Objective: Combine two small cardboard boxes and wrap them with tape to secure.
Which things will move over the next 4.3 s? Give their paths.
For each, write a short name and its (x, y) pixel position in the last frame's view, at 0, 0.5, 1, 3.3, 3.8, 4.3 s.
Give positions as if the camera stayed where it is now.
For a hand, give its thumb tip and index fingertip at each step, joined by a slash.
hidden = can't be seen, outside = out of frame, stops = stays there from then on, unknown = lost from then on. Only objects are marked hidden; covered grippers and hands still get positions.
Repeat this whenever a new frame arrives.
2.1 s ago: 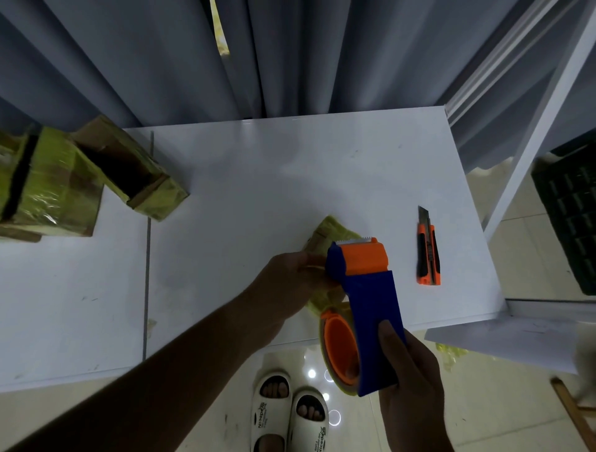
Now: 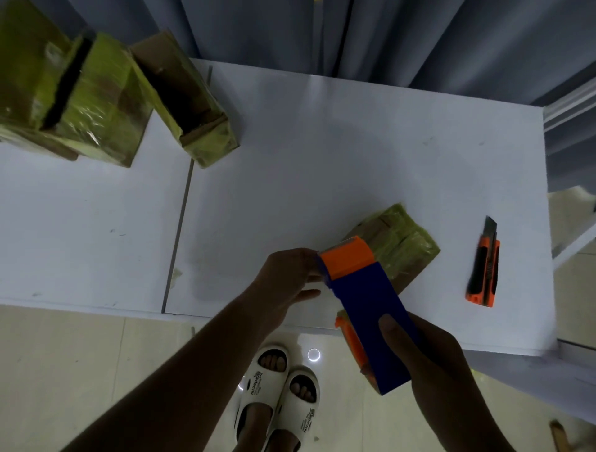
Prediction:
blue and orange tape dispenser: (367, 312) hidden hidden hidden hidden (419, 396)
small closed box wrapped in yellow tape: (393, 250) (393, 250) (393, 250) (398, 261) (399, 262) (400, 268)

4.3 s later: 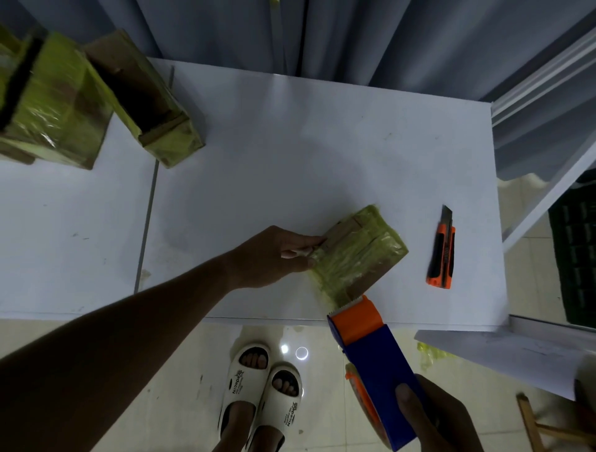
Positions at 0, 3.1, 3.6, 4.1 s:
blue and orange tape dispenser: (376, 371) hidden (445, 362) (440, 311)
small closed box wrapped in yellow tape: (359, 254) hidden (367, 264) (361, 263)

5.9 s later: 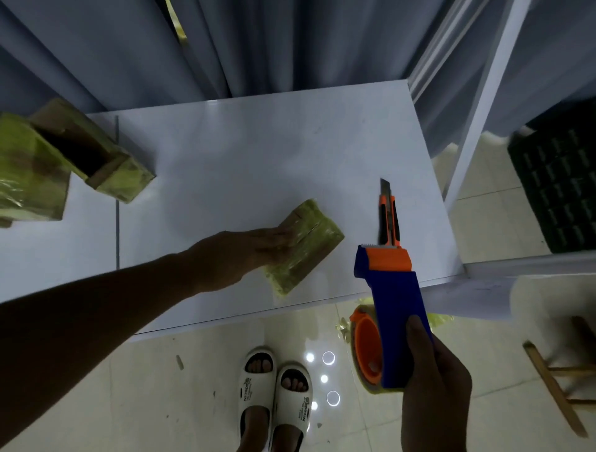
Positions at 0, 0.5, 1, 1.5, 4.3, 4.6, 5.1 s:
blue and orange tape dispenser: (389, 317) (421, 312) (427, 313) (408, 311) (353, 310) (355, 319) (371, 336)
small closed box wrapped in yellow tape: (302, 246) (311, 242) (301, 265) (295, 257) (294, 264) (294, 265) (301, 268)
left hand: (264, 263)/(292, 252) (324, 268)/(287, 204) (291, 283)/(321, 237) (384, 283)/(382, 296) (325, 252)/(327, 251) (323, 254)/(327, 251) (330, 247)/(329, 246)
right hand: (412, 321)/(387, 326) (457, 312)/(426, 310) (469, 328)/(434, 311) (442, 319)/(410, 303) (393, 315)/(363, 311) (382, 326)/(357, 317) (397, 346)/(370, 338)

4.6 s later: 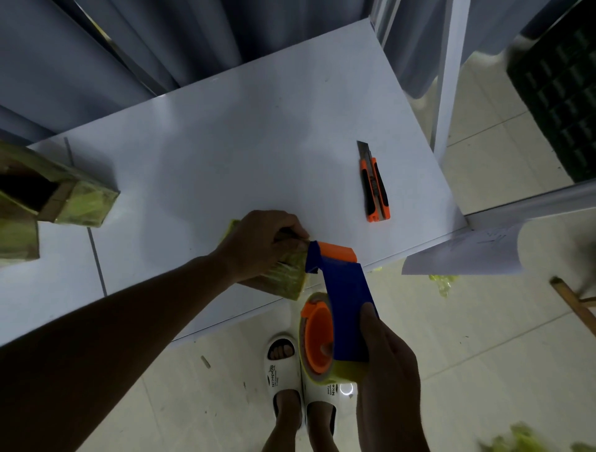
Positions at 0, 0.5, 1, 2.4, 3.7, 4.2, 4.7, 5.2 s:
blue and orange tape dispenser: (336, 311) (354, 329) hidden hidden (338, 375) (334, 376) (323, 413) (343, 337)
small closed box wrapped in yellow tape: (268, 262) (276, 263) hidden hidden (254, 267) (253, 267) (251, 267) (248, 263)
right hand: (364, 315)/(340, 308) (381, 337)/(354, 331) unknown

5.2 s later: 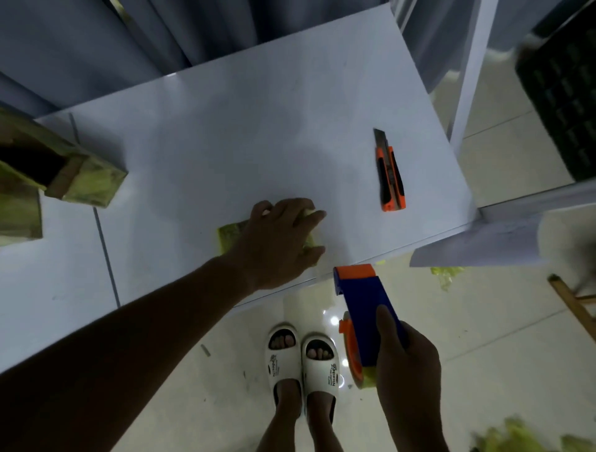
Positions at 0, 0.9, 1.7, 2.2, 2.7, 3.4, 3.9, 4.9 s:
blue and orange tape dispenser: (363, 322) (388, 304) (364, 249) (357, 194) (358, 191) (348, 201) stops
small closed box wrapped in yellow tape: (267, 245) (264, 249) (239, 230) (232, 215) (217, 213) (169, 248) (193, 267) (367, 14)
left hand: (322, 249)/(318, 210) (310, 280)/(314, 248) (306, 252)/(300, 237) (279, 266)/(267, 194) (247, 287)/(223, 219) (223, 288)/(200, 215) (229, 283)/(198, 197) (339, 64)/(326, 2)
right hand: (382, 308)/(365, 332) (412, 306)/(386, 319) (374, 257)/(354, 265) (364, 189)/(350, 201) (356, 186)/(352, 204) (356, 214)/(366, 208) (377, 233)/(385, 220) (425, 92)/(433, 75)

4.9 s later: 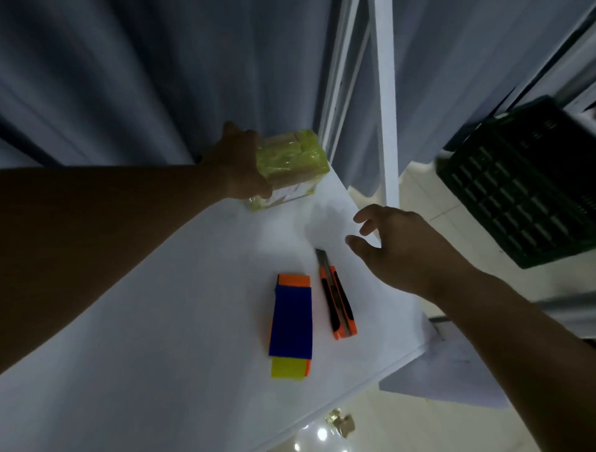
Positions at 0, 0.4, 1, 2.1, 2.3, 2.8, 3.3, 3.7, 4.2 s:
small closed box wrapped in yellow tape: (284, 168) (299, 146) (293, 142) hidden hidden hidden hidden hidden hidden
left hand: (269, 199)/(253, 151) (295, 175)/(276, 143) (272, 184)/(260, 156) unknown
right hand: (345, 233)/(352, 214) (350, 214)/(356, 198) (348, 221)/(354, 205) unknown

